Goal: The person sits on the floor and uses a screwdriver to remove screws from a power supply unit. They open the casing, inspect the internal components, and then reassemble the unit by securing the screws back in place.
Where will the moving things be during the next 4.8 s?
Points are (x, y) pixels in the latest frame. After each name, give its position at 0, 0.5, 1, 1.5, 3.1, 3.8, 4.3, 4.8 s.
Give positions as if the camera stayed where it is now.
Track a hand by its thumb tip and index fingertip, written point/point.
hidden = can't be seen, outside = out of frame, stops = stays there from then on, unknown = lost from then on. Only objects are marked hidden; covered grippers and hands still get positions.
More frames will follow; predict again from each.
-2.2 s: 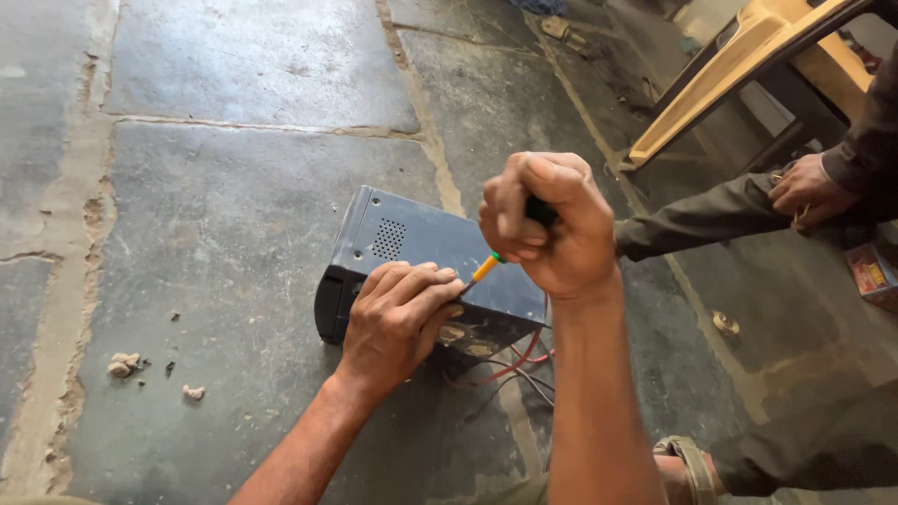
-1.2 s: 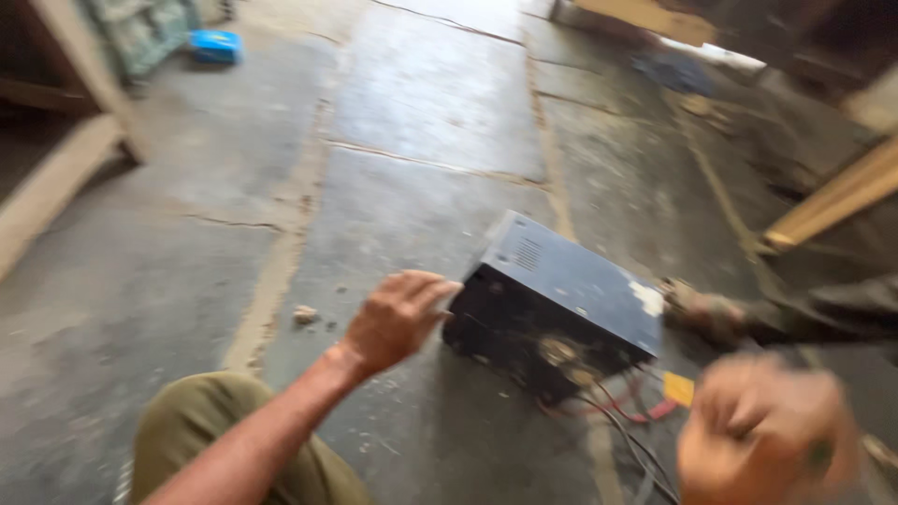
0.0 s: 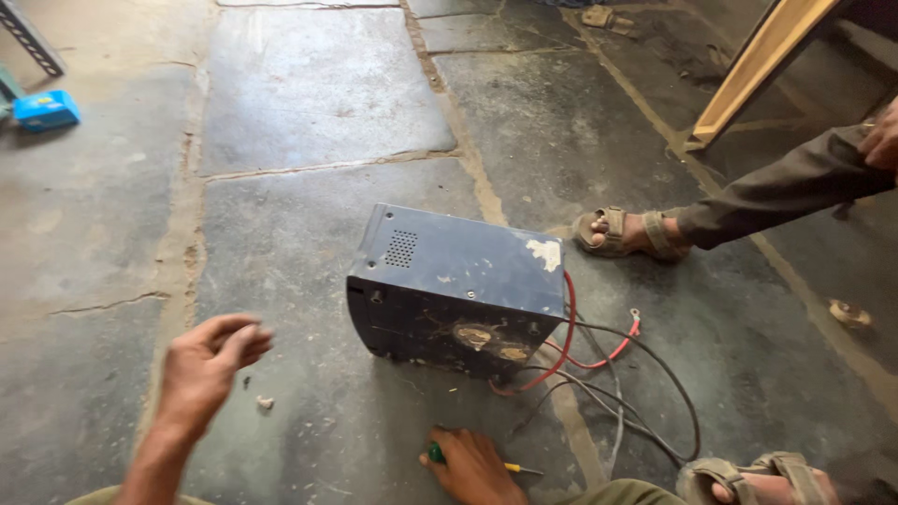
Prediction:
blue-grey power supply unit: (457, 292) (457, 292) (458, 293) (462, 293) (451, 286) (454, 284) (456, 287) (425, 289)
green and yellow screwdriver: (466, 459) (465, 455) (464, 456) (461, 452) hidden hidden (490, 403) (379, 223)
left hand: (252, 328)/(258, 319) (362, 254)/(365, 245) (367, 261)/(372, 253) (373, 262)/(375, 254) (381, 270)/(371, 256) (381, 269)/(374, 263) (380, 288)/(367, 252) (379, 292)/(376, 248)
right hand: (426, 463)/(435, 447) (424, 455)/(436, 440) (422, 457)/(434, 442) (429, 457)/(432, 428) unknown

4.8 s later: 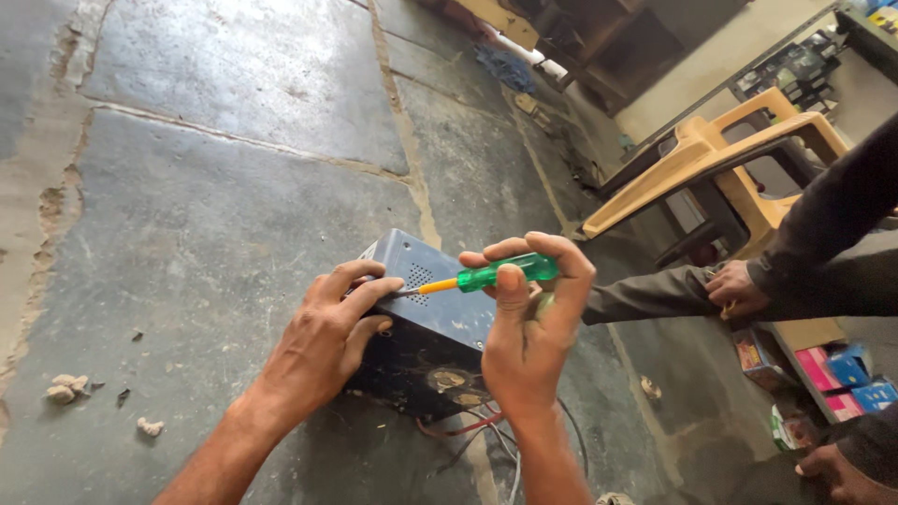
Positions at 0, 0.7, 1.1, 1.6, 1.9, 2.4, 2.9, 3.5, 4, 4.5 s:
blue-grey power supply unit: (428, 330) (429, 328) (429, 328) (446, 330) (448, 329) (417, 333) (431, 350) (429, 333) stops
green and yellow screwdriver: (480, 278) (481, 276) (479, 276) (467, 251) (457, 224) (450, 225) (541, 247) (492, 265) (486, 268) (483, 253)
left hand: (385, 324)/(398, 280) (386, 327)/(397, 286) (387, 328)/(397, 287) (388, 328)/(397, 284) (388, 328)/(396, 284) (382, 329)/(394, 284) (382, 356)/(411, 274) (378, 316)/(399, 277) stops
right hand: (506, 271)/(531, 236) (509, 275)/(529, 246) (477, 252)/(512, 239) (474, 255)/(475, 239) (452, 202)/(475, 163) (419, 248)/(425, 204) (503, 248)/(629, 215) (480, 261)/(564, 208) (475, 266)/(553, 213) (492, 248)/(543, 186)

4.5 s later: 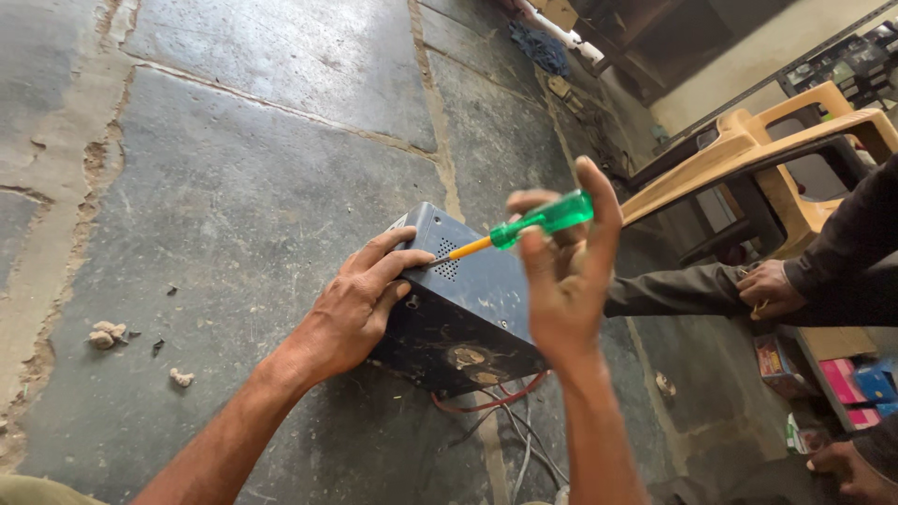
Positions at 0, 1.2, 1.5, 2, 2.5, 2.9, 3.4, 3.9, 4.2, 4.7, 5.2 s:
green and yellow screwdriver: (516, 231) (519, 225) (508, 216) (515, 226) (502, 226) (502, 217) (504, 222) (507, 223) (507, 242) (492, 224) (496, 231)
left hand: (405, 288)/(429, 258) (410, 291)/(429, 255) (409, 296)/(429, 255) (403, 295)/(425, 258) (396, 295)/(412, 255) (402, 295)/(418, 256) (403, 295)/(419, 250) (401, 296)/(416, 252) (402, 292)/(416, 247) (153, 293)/(173, 264) (160, 335)/(171, 321)
right hand: (526, 227)/(584, 166) (520, 186)/(562, 147) (518, 182)/(551, 141) (513, 194)/(541, 154) (490, 200)/(535, 156) (501, 185)/(543, 128) (513, 180)/(550, 133) (515, 202)/(544, 138) (507, 205)/(555, 164) (490, 202)/(532, 150) (496, 204)/(537, 152)

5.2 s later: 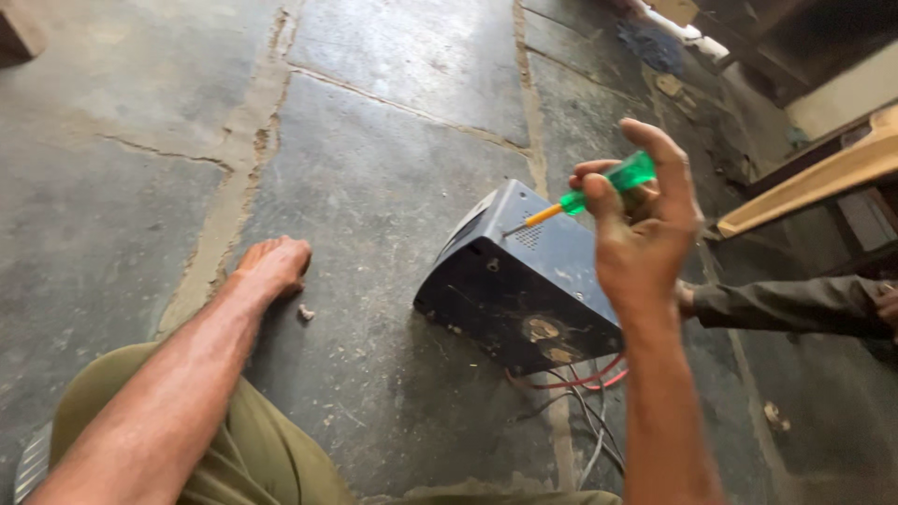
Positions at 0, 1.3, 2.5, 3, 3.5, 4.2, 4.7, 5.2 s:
blue-grey power supply unit: (526, 285) (526, 285) (506, 318) (518, 328) (518, 328) (498, 346) stops
green and yellow screwdriver: (581, 199) (445, 434) (562, 401) (576, 426) (565, 397) (518, 335) (524, 333) (517, 323)
small dark screw: hidden (395, 384) hidden (580, 375) hidden hidden (484, 312) (487, 314)
left hand: (296, 280)/(304, 271) (397, 371)/(406, 361) (395, 254)/(410, 256) (362, 233)/(379, 234) (409, 249)/(424, 255) (459, 299)/(465, 283) stops
right hand: (583, 173)/(627, 124) (438, 409)/(443, 404) (551, 376)/(544, 377) (586, 390)/(586, 377) (537, 363)/(537, 334) (491, 320)/(485, 299) (495, 320)/(488, 303) (478, 313)/(492, 301)

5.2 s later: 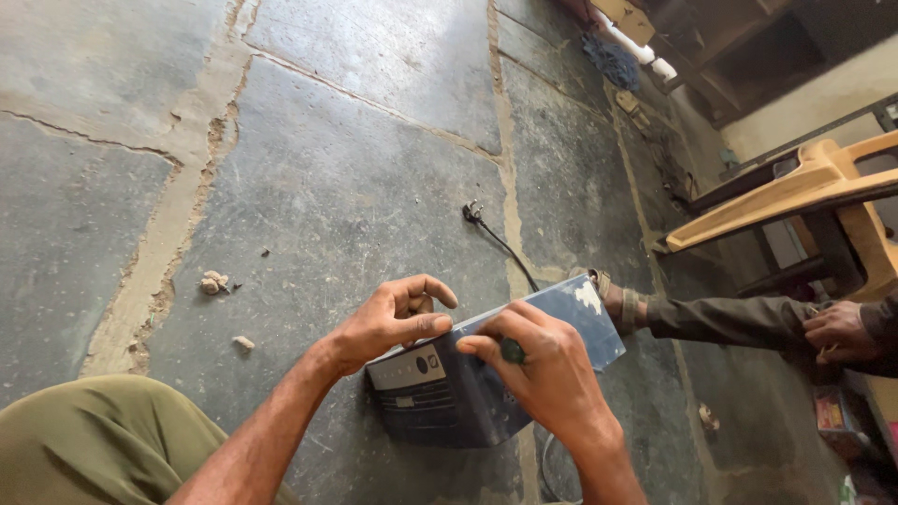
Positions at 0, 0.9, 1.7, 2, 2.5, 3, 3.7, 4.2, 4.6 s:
blue-grey power supply unit: (484, 368) (491, 367) (483, 375) (500, 370) (502, 369) (503, 369) (502, 367) (491, 371) (491, 371)
green and yellow screwdriver: (511, 352) (586, 319) (578, 307) (581, 316) (583, 292) (582, 296) (576, 303) (579, 304) (582, 323)
left hand: (448, 321)/(453, 302) (481, 394)/(485, 345) (476, 392)/(480, 349) (478, 391)/(482, 350) (480, 392)/(484, 352) (478, 392)/(483, 349) (470, 365)/(480, 308) (213, 261)/(195, 244) (199, 248)/(157, 223)
right hand: (471, 341)/(485, 328) (762, 279)/(639, 289) (690, 285)/(640, 261) (655, 303)/(642, 241) (606, 282)/(645, 215) (619, 291)/(640, 224) (606, 267)/(643, 228) (596, 252)/(629, 225) (597, 297)/(630, 243)

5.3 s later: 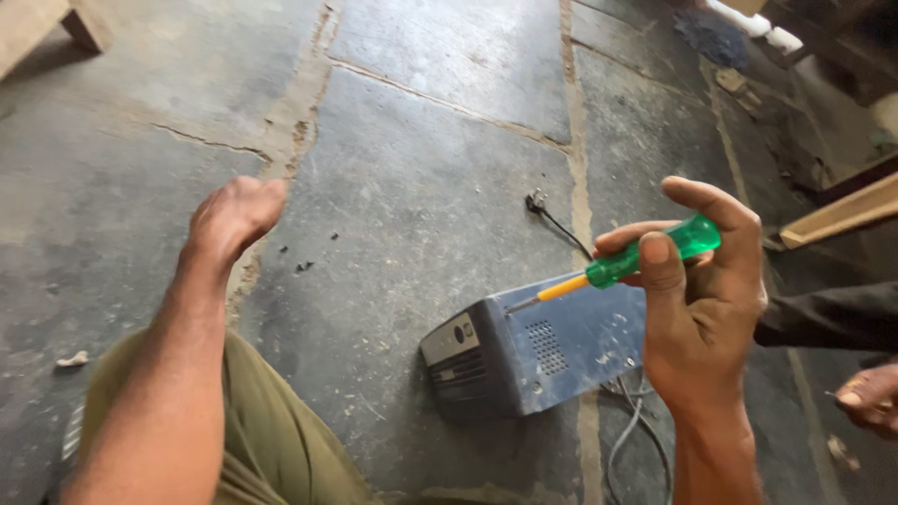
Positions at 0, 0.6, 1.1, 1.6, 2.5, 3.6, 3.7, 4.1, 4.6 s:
green and yellow screwdriver: (615, 268) (614, 279) (610, 282) (607, 274) (606, 262) (576, 278) (579, 286) (585, 282) (575, 289)
left hand: (280, 192)/(262, 200) (295, 262)/(291, 235) (293, 245)/(294, 231) (319, 252)/(315, 247) (323, 234)/(338, 237) (310, 273)/(295, 259) (313, 272)/(296, 262) (336, 256)/(316, 259) (330, 248)/(314, 256)
right hand: (650, 236)/(674, 188) (637, 236)/(705, 197) (634, 250)/(694, 202) (618, 234)/(673, 177) (630, 238)/(675, 171) (707, 188)/(633, 196) (742, 192)/(649, 212) (738, 189)/(632, 213) (720, 215)/(626, 212)

